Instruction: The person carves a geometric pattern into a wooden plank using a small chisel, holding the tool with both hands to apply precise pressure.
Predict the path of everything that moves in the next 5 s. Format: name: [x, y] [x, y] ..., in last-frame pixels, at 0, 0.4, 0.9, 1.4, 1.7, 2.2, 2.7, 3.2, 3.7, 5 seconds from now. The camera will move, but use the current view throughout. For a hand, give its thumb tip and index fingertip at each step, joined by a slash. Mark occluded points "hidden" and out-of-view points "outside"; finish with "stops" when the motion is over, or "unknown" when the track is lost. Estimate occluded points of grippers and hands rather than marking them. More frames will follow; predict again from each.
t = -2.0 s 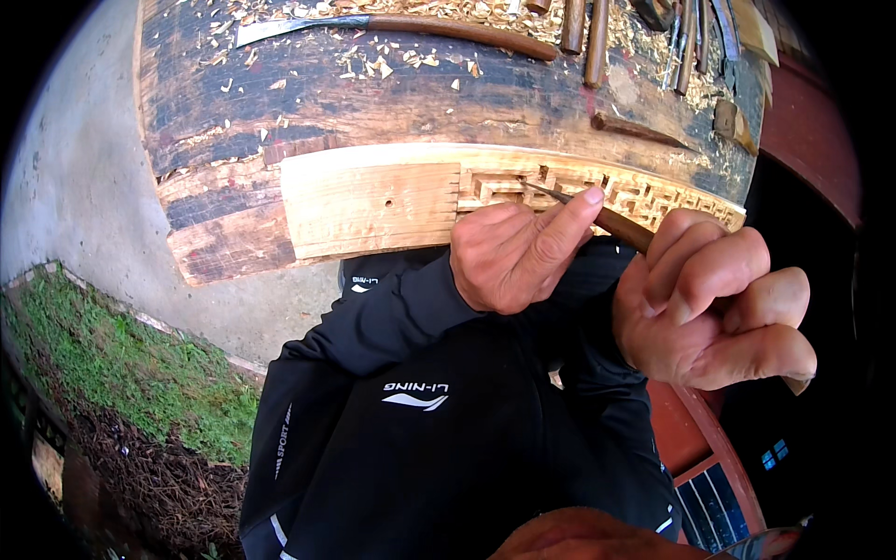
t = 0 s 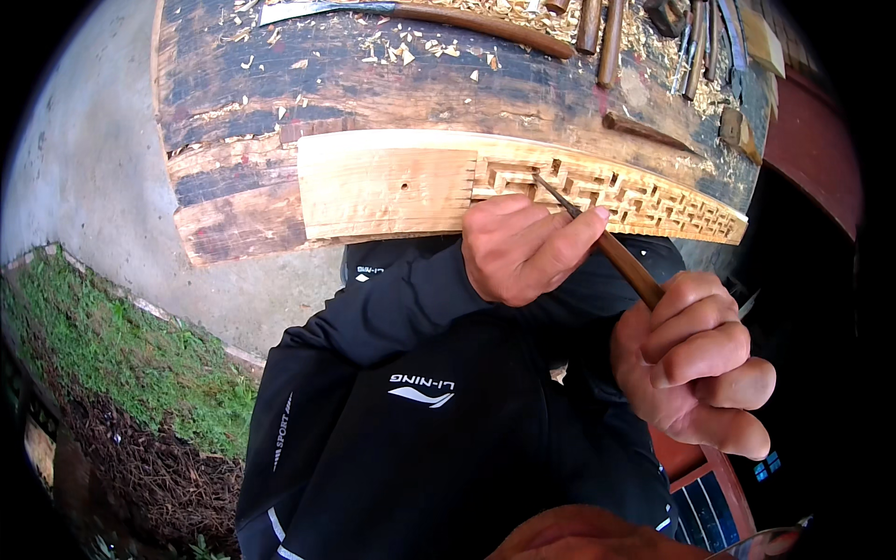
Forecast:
small wooden-handled chisel: [630, 269] [628, 254] [636, 248] [632, 235] [630, 248] [621, 257] [623, 251] [625, 284] [632, 293] [608, 238]
left hand: [568, 226]/[602, 206] [561, 212]/[589, 185] [562, 214]/[593, 187] [558, 208]/[586, 179] [556, 210]/[587, 185] [557, 219]/[597, 198] [557, 213]/[595, 188] [549, 232]/[608, 223] [557, 256]/[618, 247] [537, 207]/[571, 178]
right hand: [752, 465]/[697, 391] [763, 445]/[701, 372] [796, 376]/[723, 356] [798, 363]/[722, 337] [783, 381]/[711, 358] [761, 437]/[694, 368] [758, 436]/[692, 357] [699, 469]/[684, 392] [715, 410]/[672, 367] [757, 338]/[671, 314]

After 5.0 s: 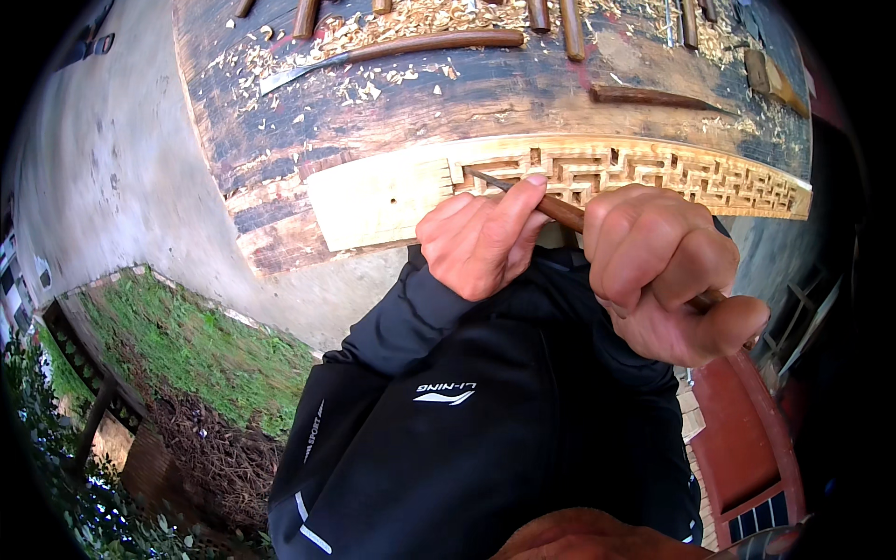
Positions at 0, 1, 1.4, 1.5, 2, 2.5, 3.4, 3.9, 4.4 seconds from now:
small wooden-handled chisel: [577, 220] [578, 251] [565, 238] [561, 236] [553, 228] [570, 283] [553, 263] [531, 251] [577, 255]
left hand: [535, 200]/[537, 164] [515, 210]/[546, 189] [508, 198]/[533, 181] [509, 195]/[529, 179] [510, 201]/[529, 171] [512, 226]/[536, 206] [492, 218]/[515, 201] [491, 215]/[504, 186] [497, 214]/[518, 187]
right hand: [775, 333]/[664, 303] [713, 373]/[621, 349] [718, 339]/[620, 331] [718, 332]/[616, 326] [728, 317]/[615, 311] [683, 436]/[619, 378] [702, 417]/[612, 355] [672, 366]/[586, 344] [750, 351]/[654, 345]

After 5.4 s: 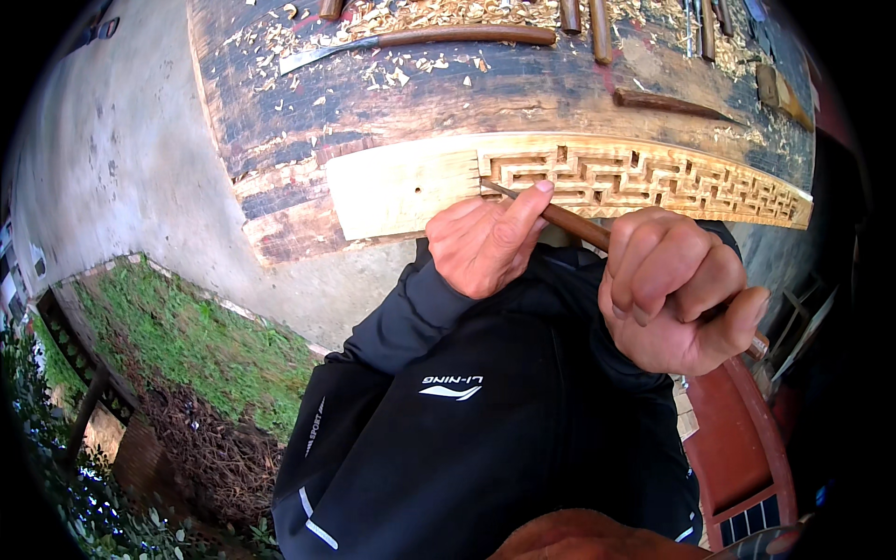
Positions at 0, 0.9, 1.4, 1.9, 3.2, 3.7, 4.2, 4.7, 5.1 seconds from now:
small wooden-handled chisel: [595, 237] [590, 227] [585, 239] [589, 229] [544, 239] [807, 190] hidden [739, 5] [761, 33]
left hand: [526, 204]/[541, 178] [525, 206]/[541, 178] [544, 214]/[555, 180] [543, 209]/[552, 177] [514, 210]/[510, 181] [489, 184]/[494, 161] [447, 133]/[443, 112] [424, 124]/[416, 107] [403, 122]/[398, 108]
right hand: [776, 304]/[681, 322] [773, 279]/[680, 319] [735, 389]/[662, 330] [761, 336]/[662, 317] [479, 245]/[497, 254] [846, 195]/[771, 139] unknown

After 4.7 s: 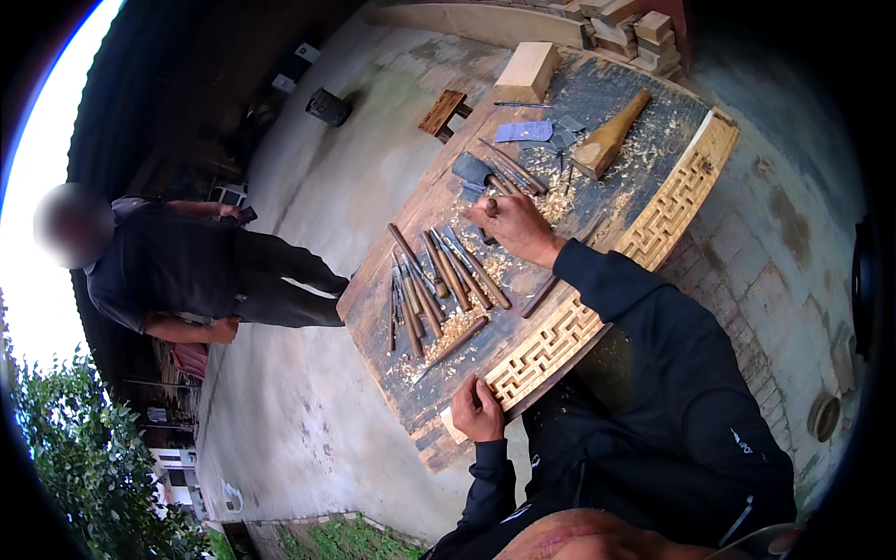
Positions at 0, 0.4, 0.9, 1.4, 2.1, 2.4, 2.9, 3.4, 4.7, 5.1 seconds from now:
small wooden-handled chisel: [493, 210] [468, 254] [463, 293] [466, 304] [483, 348] [460, 355] [471, 360] [461, 362] [445, 373] [444, 374]
left hand: [477, 382]/[471, 377] [472, 386]/[468, 380] [472, 385]/[469, 380] [480, 381]/[477, 378] [434, 402]/[448, 375] [432, 404]/[455, 371] [434, 409]/[458, 370] [466, 386]/[468, 368] [484, 386]/[480, 379] [485, 388]/[480, 380]
right hand: [464, 213]/[489, 222] [441, 253]/[462, 250] [431, 297]/[459, 312] [448, 311]/[453, 326] [479, 308]/[496, 338] [446, 318]/[469, 353] [463, 300]/[482, 348] [444, 301]/[470, 350] [378, 370]/[418, 384] [380, 372]/[410, 385]

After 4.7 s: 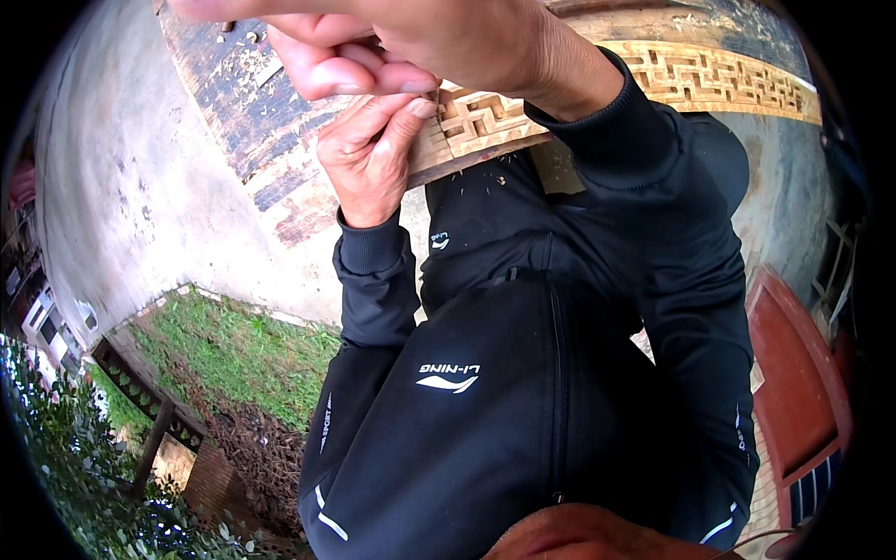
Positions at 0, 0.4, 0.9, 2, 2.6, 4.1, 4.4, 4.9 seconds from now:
small wooden-handled chisel: [378, 49] [372, 52] [290, 65] [543, 58] [427, 72] [419, 112] [546, 158] [561, 133]
left hand: [423, 102]/[417, 86] [420, 106]/[411, 88] [397, 119]/[368, 96] [498, 235]/[441, 164] [386, 228]/[405, 144] [494, 159]/[461, 131] [509, 162]/[474, 117] [522, 155]/[491, 105]
right hand: outside/[321, 56] [182, 8]/[287, 58] [193, 169]/[296, 154] outside/[582, 88] [321, 50]/[399, 140] [338, 125]/[340, 135] [463, 125]/[495, 166] [652, 122]/[597, 173]

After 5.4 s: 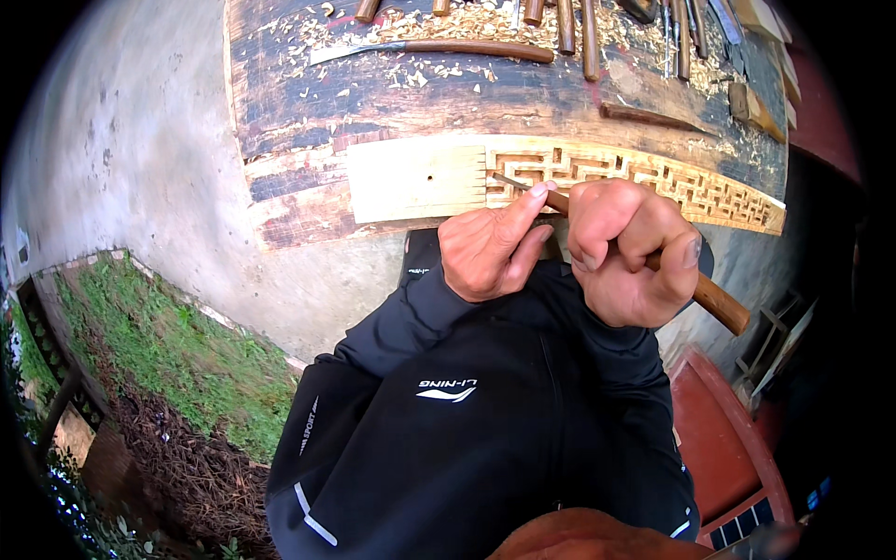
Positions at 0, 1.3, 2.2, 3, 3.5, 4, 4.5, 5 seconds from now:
small wooden-handled chisel: [595, 224] [599, 224] [600, 203] [599, 200] [568, 225] [604, 256] [577, 284] [565, 272]
left hand: [538, 223]/[540, 182] [551, 227]/[553, 183] [568, 227]/[550, 176] [565, 232]/[533, 174] [561, 227]/[524, 172] [573, 253]/[577, 201] [534, 255]/[564, 237] [529, 241]/[550, 220]
right hand: [698, 243]/[626, 267] [718, 256]/[645, 266] [764, 258]/[667, 249] [748, 312]/[648, 233] [582, 315]/[574, 261] [714, 361]/[656, 323] [608, 424]/[598, 366] [633, 411]/[590, 355]

